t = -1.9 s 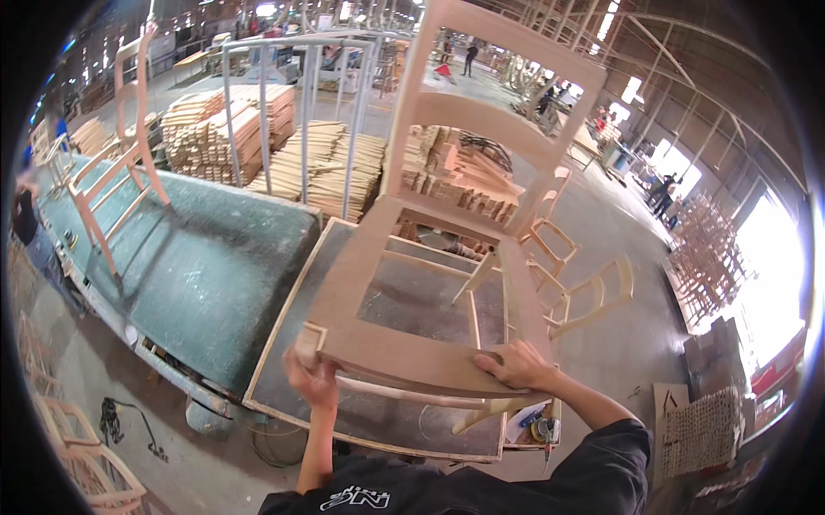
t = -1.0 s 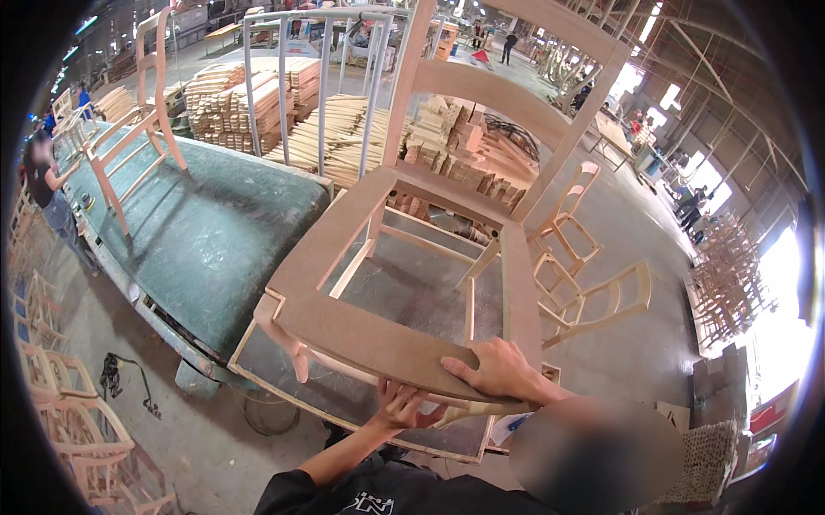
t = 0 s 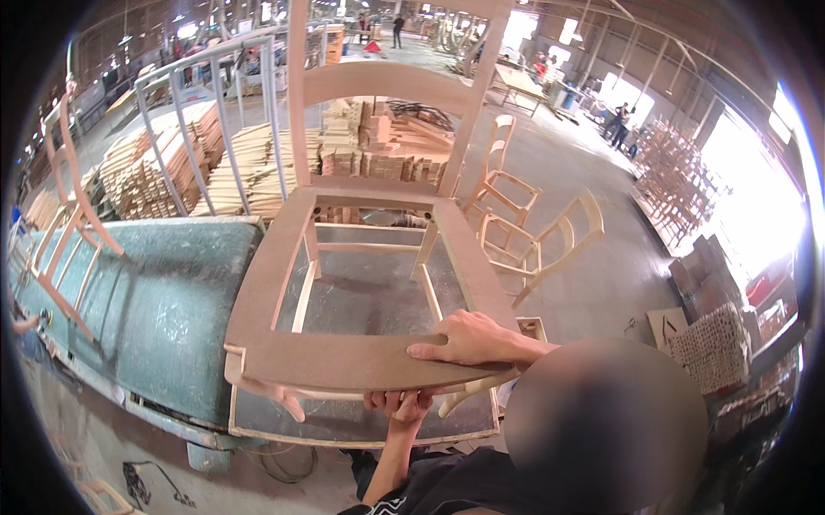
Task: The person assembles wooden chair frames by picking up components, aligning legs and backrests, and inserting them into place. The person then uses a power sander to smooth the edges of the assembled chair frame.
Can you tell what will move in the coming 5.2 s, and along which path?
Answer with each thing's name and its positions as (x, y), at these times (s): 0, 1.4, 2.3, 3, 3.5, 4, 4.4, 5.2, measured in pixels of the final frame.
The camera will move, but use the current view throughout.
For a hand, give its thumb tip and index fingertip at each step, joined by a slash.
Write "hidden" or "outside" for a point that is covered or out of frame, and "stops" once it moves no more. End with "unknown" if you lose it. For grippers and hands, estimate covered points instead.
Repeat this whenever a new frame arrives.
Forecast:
wooden chair frame: (371, 225) (371, 225) (371, 225) (371, 225) (371, 225) (371, 225) (371, 225) (379, 241)
brown wooden seat frame panel: (367, 294) (399, 281) (557, 245) (520, 334) (515, 330) (544, 333) stops
left hand: (440, 383)/(421, 387) (314, 340)/(314, 312) (499, 359)/(458, 307) (475, 384)/(428, 371) (476, 384)/(432, 369) (485, 381)/(471, 339) (266, 325)/(231, 248) (322, 399)/(305, 338)
right hand: (415, 353)/(449, 350) (432, 333)/(471, 329) (593, 331)/(594, 344) (541, 333)/(538, 347) (551, 342)/(549, 338) (547, 304)/(547, 278) (485, 371)/(480, 315) (444, 306)/(437, 321)

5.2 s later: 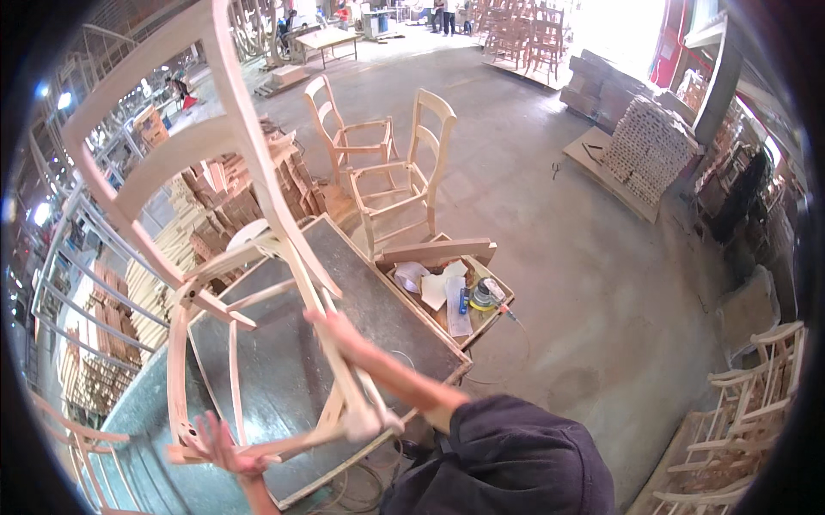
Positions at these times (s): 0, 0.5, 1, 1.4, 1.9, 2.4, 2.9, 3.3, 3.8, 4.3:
wooden chair frame: (245, 290) (254, 274) (263, 302) (288, 247) (197, 327) (160, 312) (151, 322) (157, 326) (154, 319) (154, 315)
power sander with yellow pad: (486, 295) (486, 295) (486, 295) (486, 295) (486, 295) (486, 295) (486, 295) (488, 298) (449, 325) (428, 332)
left hand: (258, 451)/(216, 416) (227, 461)/(200, 442) (244, 474)/(226, 480) (211, 441)/(205, 443) (183, 448)/(183, 443) (346, 391)/(333, 359) (350, 374)/(331, 359) (364, 376)/(340, 356) (362, 368)/(343, 356) (358, 373)/(344, 357)
right hand: (305, 312)/(313, 327) (390, 307)/(388, 313) (346, 324)/(345, 336) (391, 284)/(385, 300) (335, 365)/(345, 342) (359, 362)/(363, 334) (429, 313)/(436, 299) (481, 296)/(492, 281) (452, 336)/(455, 306) (436, 345)/(433, 315)

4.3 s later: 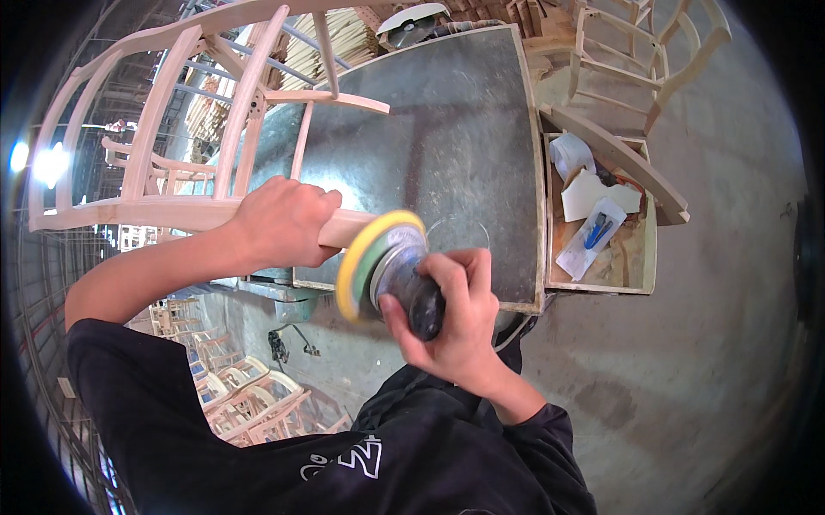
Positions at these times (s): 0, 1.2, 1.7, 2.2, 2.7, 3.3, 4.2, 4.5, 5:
wooden chair frame: (181, 122) (185, 119) (191, 103) (190, 103) (190, 103) (188, 103) (180, 115) (194, 152) (303, 81)
power sander with yellow pad: (393, 274) (433, 230) (448, 231) (450, 243) (418, 282) (458, 230) (428, 291) (530, 284) (539, 316)
left hand: (324, 246)/(318, 219) (335, 239)/(324, 216) (337, 234)/(326, 212) (333, 238)/(332, 217) (339, 244)/(329, 215) (334, 238)/(332, 212) (347, 236)/(335, 215) (381, 234)/(380, 215) (561, 227)/(564, 214)
right hand: (395, 295)/(426, 256) (424, 202)/(426, 190) (445, 200)/(434, 190) (464, 224)/(448, 204) (403, 289)/(434, 268) (450, 214)/(438, 185) (427, 287)/(454, 245) (532, 274)/(554, 259) (549, 311)/(591, 247)

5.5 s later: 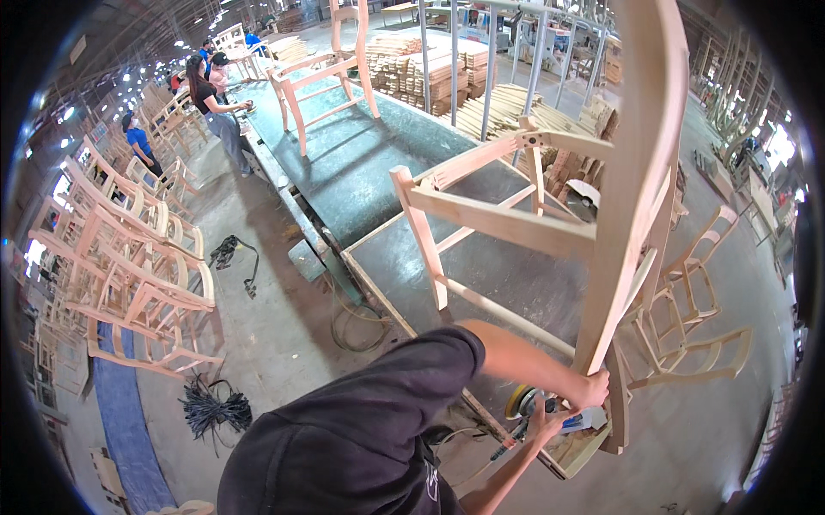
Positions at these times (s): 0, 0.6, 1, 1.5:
wooden chair frame: (574, 212) (561, 193) (556, 211) (625, 267)
power sander with yellow pad: (528, 406) (503, 372) (563, 446) (614, 481)
left hand: (569, 409)/(584, 397) (529, 342)/(532, 341) (505, 348)/(508, 344) (583, 488)/(577, 485)
right hand: (540, 399)/(583, 401) (507, 363)/(528, 357) (568, 448)/(574, 443) (622, 493)/(628, 488)

